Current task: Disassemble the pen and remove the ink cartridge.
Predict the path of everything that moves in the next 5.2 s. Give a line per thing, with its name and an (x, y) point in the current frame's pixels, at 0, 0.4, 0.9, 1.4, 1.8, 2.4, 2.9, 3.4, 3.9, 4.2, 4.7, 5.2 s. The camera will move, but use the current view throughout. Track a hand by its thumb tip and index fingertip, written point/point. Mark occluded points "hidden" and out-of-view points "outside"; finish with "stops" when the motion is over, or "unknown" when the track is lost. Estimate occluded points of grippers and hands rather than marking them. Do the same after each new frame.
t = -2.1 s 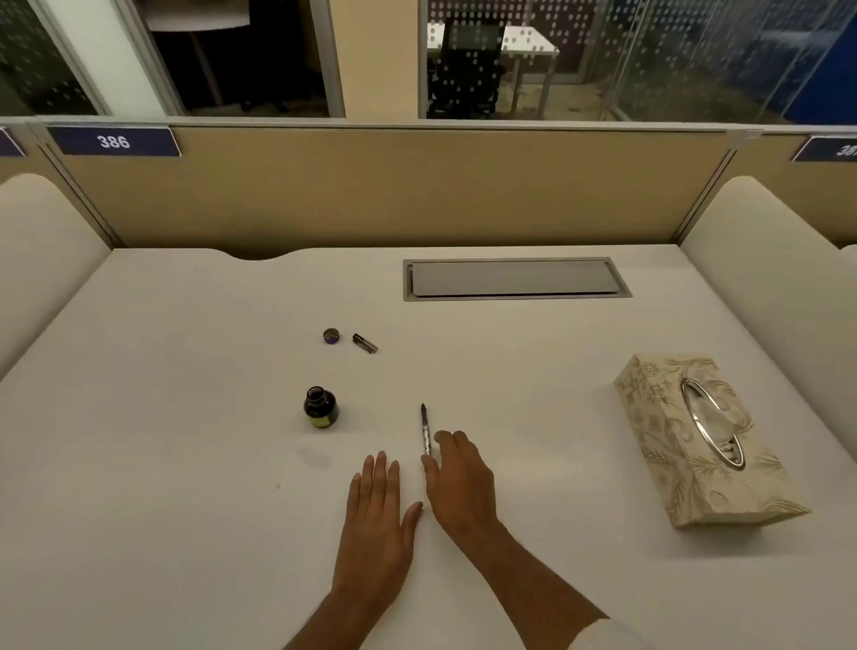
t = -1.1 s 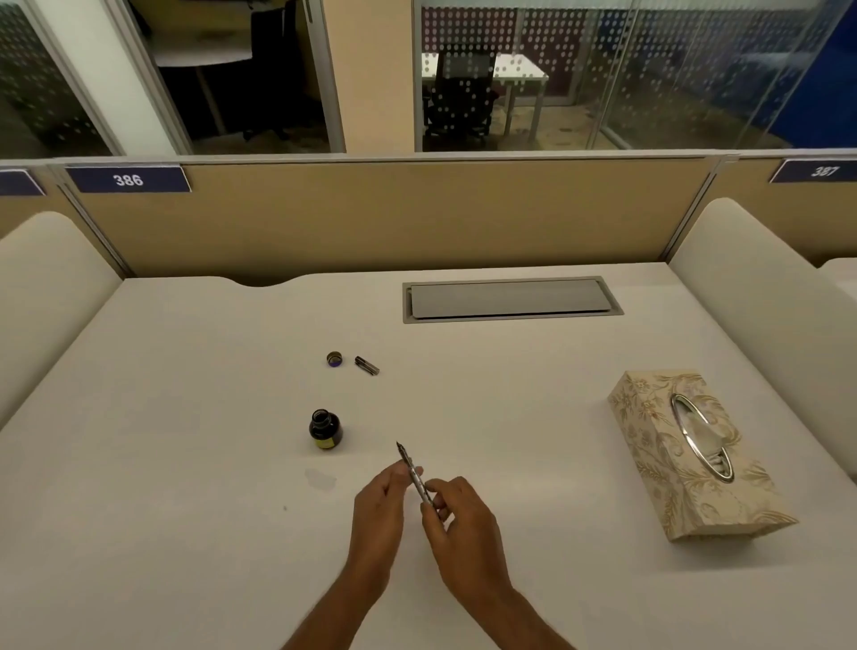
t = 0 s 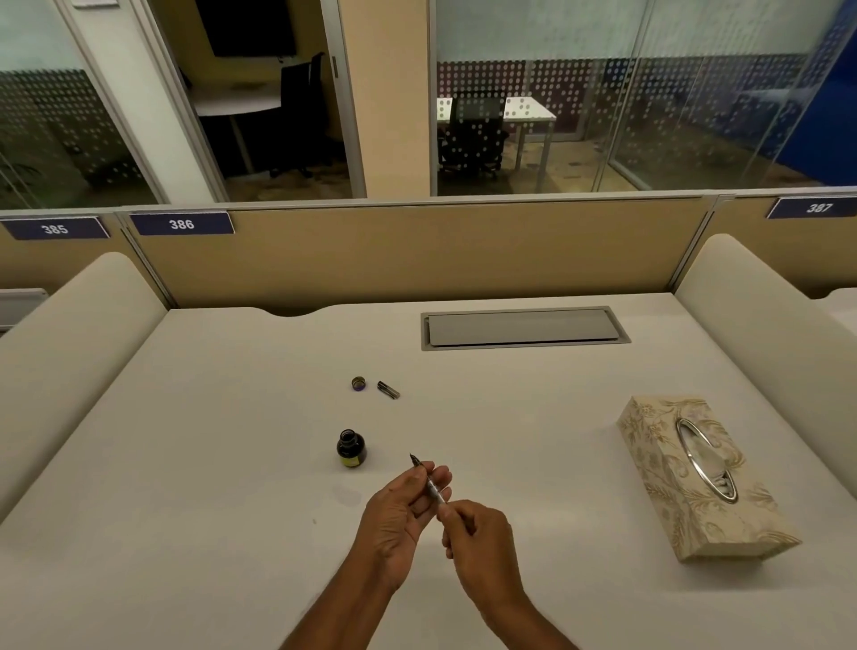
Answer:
pen nib section with red-ended ink cartridge: (424, 474) (429, 482) (423, 490) (431, 488) (433, 490) (436, 481) (437, 481) (442, 479) (442, 478) (441, 478) (441, 478) (433, 481)
silver patterned pen barrel: (439, 497) (442, 528) (426, 544) (442, 543) (448, 545) (456, 539) (465, 533) (470, 533) (474, 533) (475, 535) (477, 539) (481, 548)
left hand: (424, 477)/(434, 472) (429, 477)/(439, 475) (427, 482)/(441, 481) (434, 480)/(447, 480) (435, 482)/(449, 481) (434, 480)/(447, 472) (435, 479)/(444, 468) (440, 477)/(447, 465) (442, 479)/(450, 466) (442, 478)/(448, 465) (440, 479)/(449, 467) (429, 475)/(437, 465)
right hand: (443, 506)/(436, 533) (438, 507)/(424, 513) (434, 514)/(425, 525) (433, 526)/(422, 531) (440, 522)/(429, 525) (441, 520)/(434, 524) (445, 512)/(444, 514) (451, 507)/(445, 507) (453, 511)/(450, 509) (454, 514)/(451, 512) (455, 515)/(450, 514) (458, 529)/(457, 520)

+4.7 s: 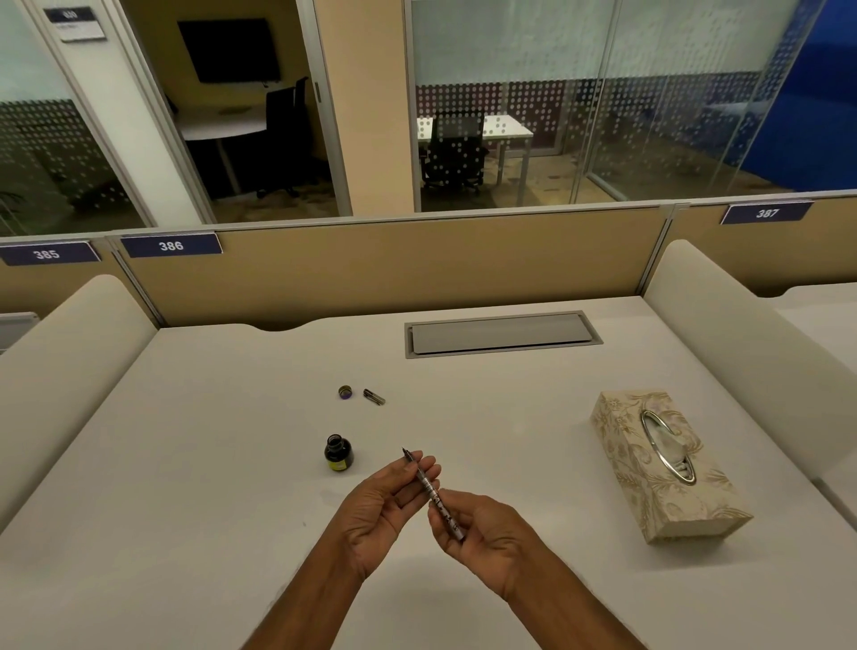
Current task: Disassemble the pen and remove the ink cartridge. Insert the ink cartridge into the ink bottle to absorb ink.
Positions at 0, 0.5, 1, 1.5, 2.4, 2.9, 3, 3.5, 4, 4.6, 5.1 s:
pen nib section with red-ended ink cartridge: (419, 470) (412, 473) (386, 466) (371, 480) (374, 482) (366, 486) (365, 486) (355, 483) (354, 462) (353, 443) (347, 436)
silver patterned pen barrel: (450, 520) (453, 529) (458, 528) (432, 477) (430, 474) (425, 476) (424, 476) (405, 470) stops
left hand: (418, 471)/(427, 461) (408, 468)/(416, 460) (370, 453)/(377, 446) (358, 469)/(364, 458) (365, 469)/(373, 464) (357, 474)/(365, 469) (356, 474)/(364, 469) (345, 470)/(355, 465) (349, 457)/(361, 452) (348, 438)/(359, 435) (345, 436)/(357, 431)
right hand: (432, 502)/(427, 502) (434, 515)/(435, 508) (450, 529)/(450, 517) (441, 489)/(435, 486) (442, 490)/(439, 492) (434, 495)/(439, 485) (433, 493)/(438, 482) (424, 477)/(435, 471) (370, 473)/(366, 500) (367, 448)/(363, 467) (357, 437)/(352, 445)

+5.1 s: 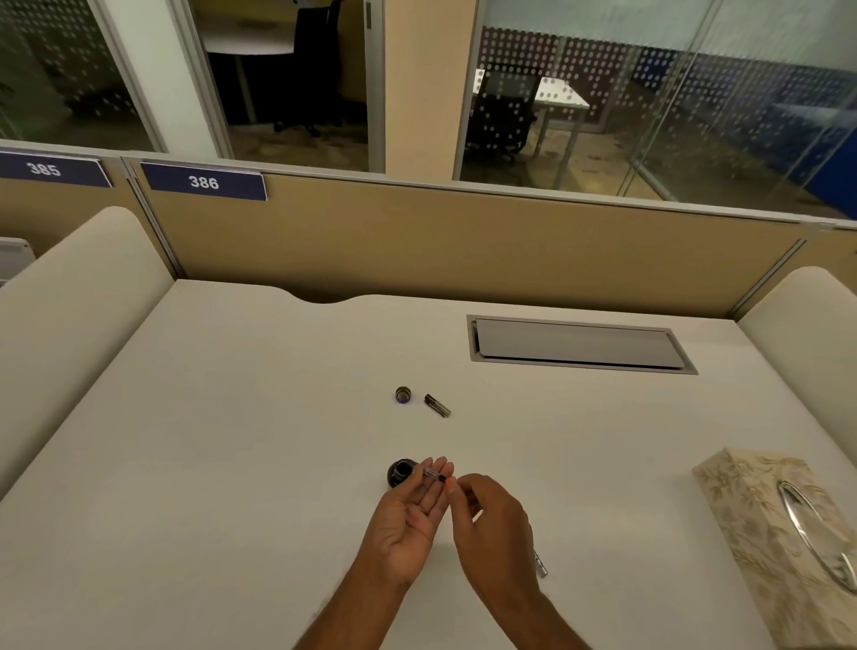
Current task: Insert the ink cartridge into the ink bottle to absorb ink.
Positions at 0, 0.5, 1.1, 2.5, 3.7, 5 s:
pen nib section with red-ended ink cartridge: (434, 476) (428, 470) (424, 469) (415, 465) stops
right hand: (454, 484)/(447, 494) (446, 477)/(441, 483) (442, 471)/(436, 472) (435, 458)/(431, 464) (435, 457)/(437, 471) (430, 453)/(437, 468)

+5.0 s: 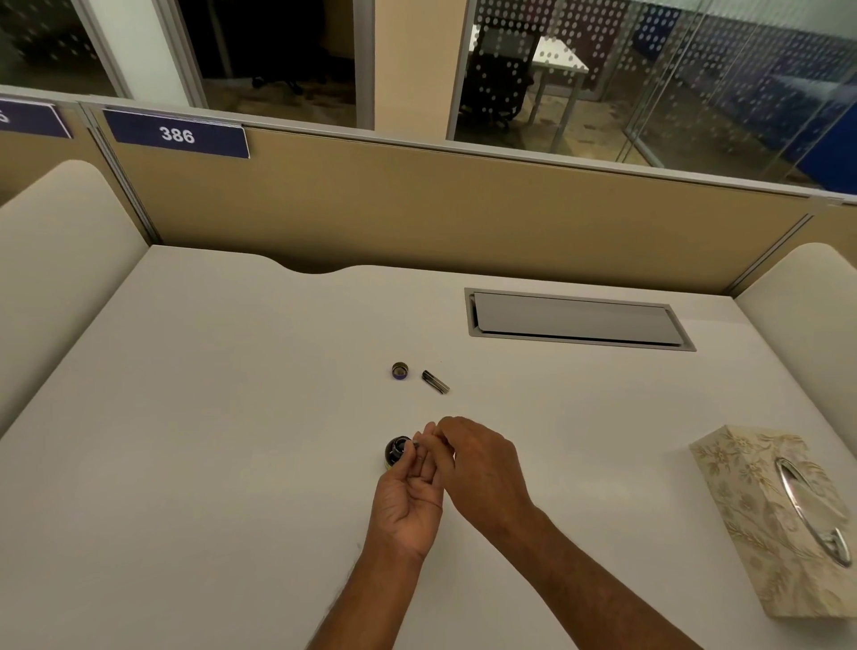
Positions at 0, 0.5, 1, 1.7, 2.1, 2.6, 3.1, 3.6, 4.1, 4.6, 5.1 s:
left hand: (417, 445)/(431, 435) (417, 445)/(430, 435) (418, 446)/(433, 435) (419, 447)/(433, 436) (417, 446)/(432, 435) (418, 444)/(430, 435) (420, 444)/(430, 435) (420, 443)/(432, 432) (420, 443)/(433, 432) (426, 441)/(440, 433) (431, 452)/(445, 448)
right hand: (433, 433)/(441, 449) (432, 438)/(431, 444) (434, 434)/(442, 452) (436, 436)/(441, 450) (431, 434)/(441, 452) (434, 431)/(433, 445) (438, 438)/(426, 440) (437, 434)/(427, 437) (435, 431)/(424, 435) (433, 433)/(429, 435) (444, 454)/(440, 454)

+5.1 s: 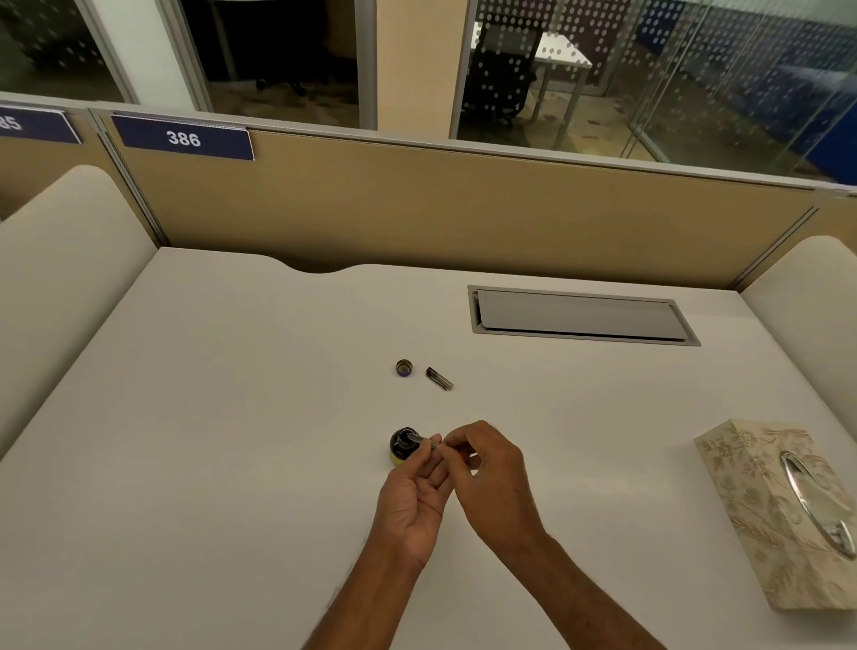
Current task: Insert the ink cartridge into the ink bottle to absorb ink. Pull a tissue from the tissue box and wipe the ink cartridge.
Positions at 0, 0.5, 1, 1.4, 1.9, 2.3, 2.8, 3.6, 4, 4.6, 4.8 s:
pen nib section with red-ended ink cartridge: (430, 444) (435, 455) (429, 461) (453, 490) outside outside outside outside outside outside outside
left hand: (434, 447)/(448, 443) (438, 460)/(447, 453) (435, 460)/(443, 456) (457, 491)/(466, 487) outside outside outside outside outside outside outside
right hand: (447, 448)/(443, 448) (454, 479)/(446, 472) (445, 495)/(446, 493) (468, 545)/(471, 538) outside outside outside outside outside outside outside

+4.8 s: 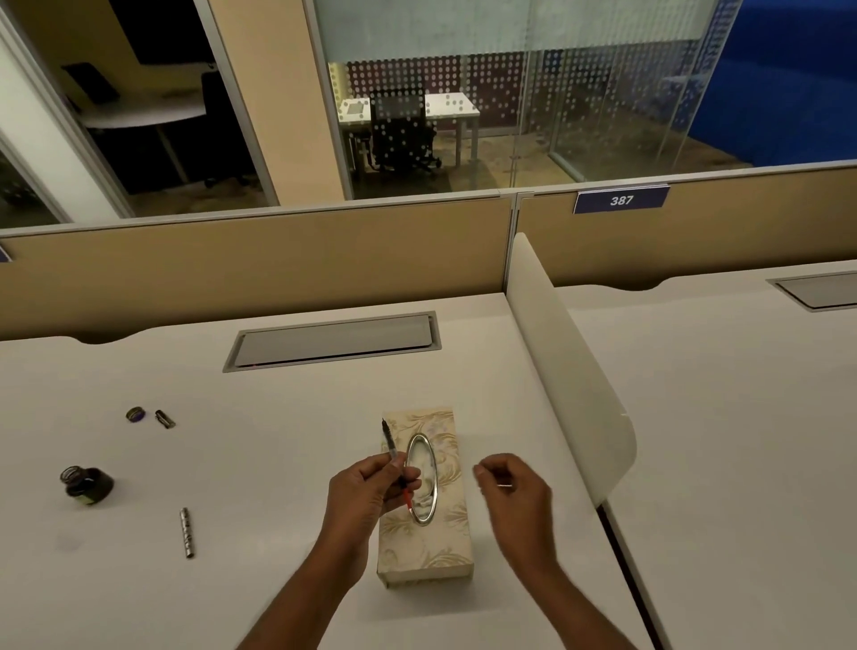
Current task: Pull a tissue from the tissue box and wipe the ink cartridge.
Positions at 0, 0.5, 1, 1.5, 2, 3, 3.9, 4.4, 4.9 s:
pen nib section with red-ended ink cartridge: (398, 465) (398, 470) (393, 473) (392, 475) (391, 476) (350, 474) (250, 505) (254, 529) (236, 564)
white tissue: (424, 472) (424, 472) (423, 469) (421, 469) (421, 467) (408, 432) (265, 457) (261, 478) (257, 501)
left hand: (402, 458)/(410, 460) (404, 465)/(413, 470) (397, 469)/(408, 474) (396, 471)/(407, 477) (397, 469)/(408, 476) (353, 469)/(366, 470) (253, 490)/(272, 494) (255, 514)/(277, 526) (236, 548)/(260, 560)
right hand: (479, 474)/(479, 473) (424, 475)/(430, 469) (428, 476)/(428, 481) (431, 467)/(431, 476) (427, 464)/(425, 472) (407, 449)/(414, 422) (253, 452)/(251, 463) (263, 473)/(243, 490) (253, 499)/(245, 510)

